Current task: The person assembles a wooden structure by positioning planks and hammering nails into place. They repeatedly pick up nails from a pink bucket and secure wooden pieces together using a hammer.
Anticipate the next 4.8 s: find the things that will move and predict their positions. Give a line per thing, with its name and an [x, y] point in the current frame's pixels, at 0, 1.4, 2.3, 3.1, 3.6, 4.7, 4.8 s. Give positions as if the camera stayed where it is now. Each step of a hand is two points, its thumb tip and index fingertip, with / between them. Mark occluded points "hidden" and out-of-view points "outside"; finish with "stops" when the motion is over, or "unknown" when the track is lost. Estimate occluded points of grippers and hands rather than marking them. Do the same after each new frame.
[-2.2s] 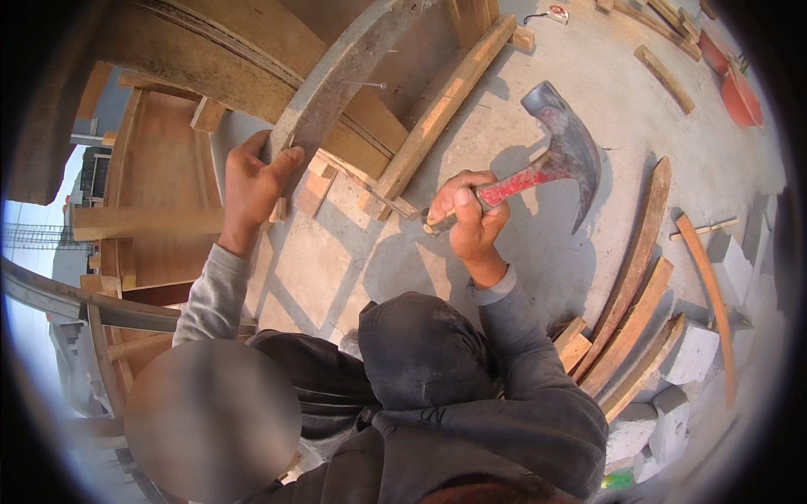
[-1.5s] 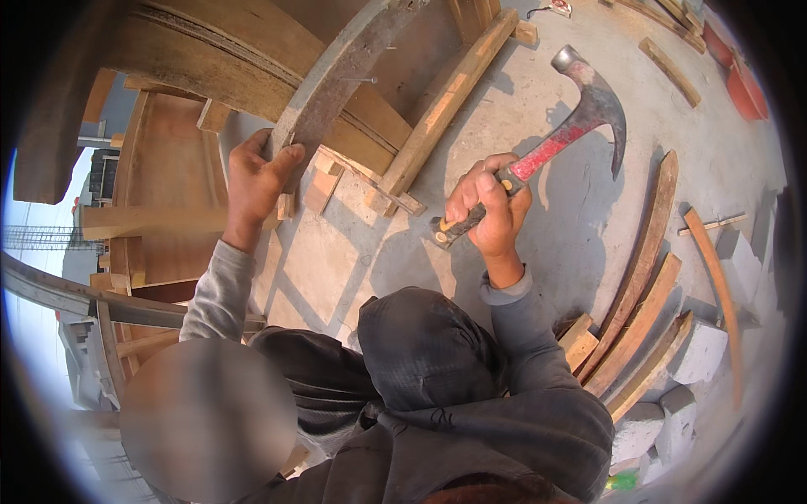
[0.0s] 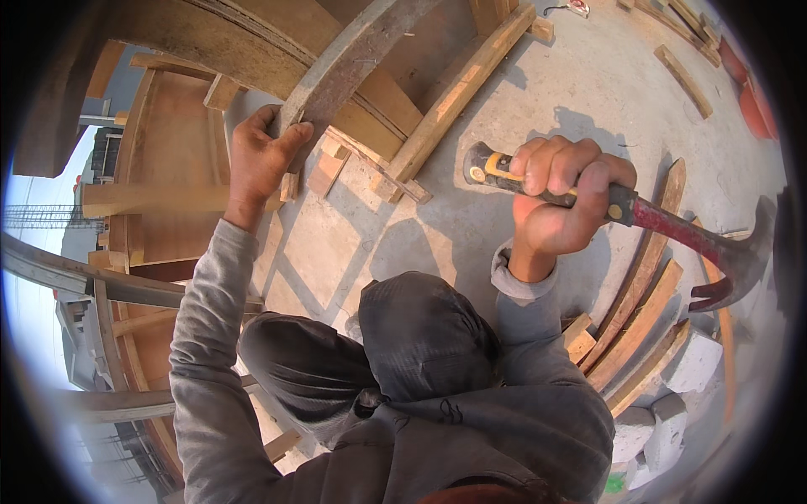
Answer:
red-handled claw hammer: [649, 215] [450, 152] [600, 188] [530, 159] [471, 206] [527, 337] [526, 339]
left hand: [310, 123]/[301, 118] [314, 149]/[304, 139] [306, 141]/[288, 125] [308, 140]/[284, 123] [298, 141]/[307, 118] [287, 151]/[297, 128] [285, 150]/[295, 126]
right hand: [590, 184]/[584, 190] [445, 160]/[448, 156] [494, 151]/[505, 145] [426, 148]/[431, 150] [476, 236]/[486, 227] [524, 366]/[542, 350] [524, 369]/[542, 352]

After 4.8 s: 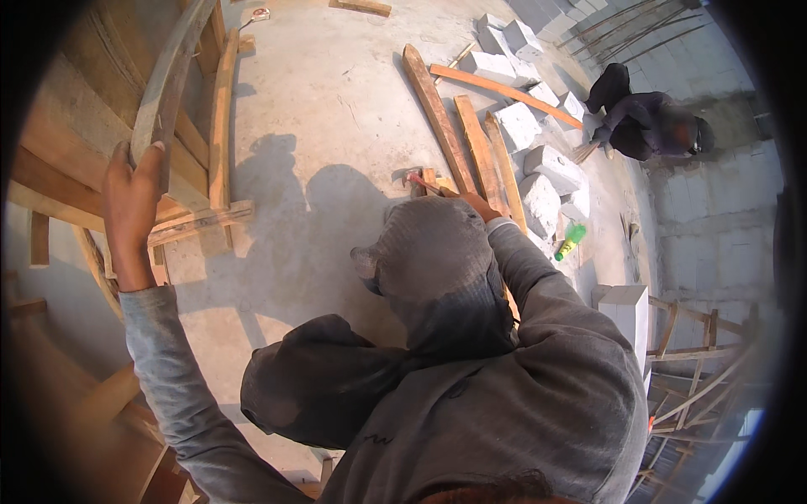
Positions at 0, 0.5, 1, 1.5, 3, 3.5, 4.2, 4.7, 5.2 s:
red-handled claw hammer: [429, 185] [456, 104] [372, 74] [383, 61] stops
pink bucket of nails: outside outside outside outside outside outside outside outside [393, 16]
left hand: [156, 143]/[144, 140] [158, 137]/[137, 137] [183, 91]/[164, 96] [360, 13]/[348, 6] [381, 18]/[347, 8] [378, 16]/[342, 10] [376, 14]/[341, 10] [374, 27]/[343, 18] [354, 36]/[338, 29]
right hand: [451, 207]/[445, 189] [470, 130]/[471, 121] [407, 79]/[399, 72] [418, 29]/[415, 22] unknown

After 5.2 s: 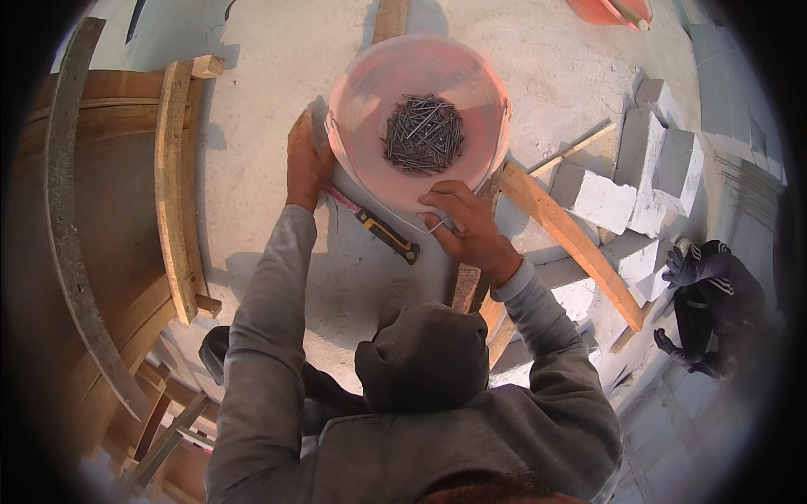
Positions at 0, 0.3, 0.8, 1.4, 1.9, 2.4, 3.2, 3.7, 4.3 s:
red-handled claw hammer: [363, 217] [363, 217] [363, 217] [347, 235] [325, 264] [163, 337] outside outside outside
pink bucket of nails: [420, 122] [351, 199] [372, 205] [372, 205] [372, 205] [372, 205] [372, 205] hidden hidden
steel nail: hidden hidden hidden [198, 422] [144, 461] [136, 452] hidden hidden [127, 451]
left hand: [335, 137]/[313, 109] [272, 285]/[251, 269] [262, 325]/[244, 311] [202, 423]/[197, 422] [147, 457]/[145, 463] [134, 446]/[132, 453] unknown
right hand: [430, 220]/[426, 201] [392, 293]/[373, 271] [304, 222]/[300, 211] [349, 319]/[339, 296] [326, 339]/[326, 316] [175, 409]/[166, 396] outside outside outside

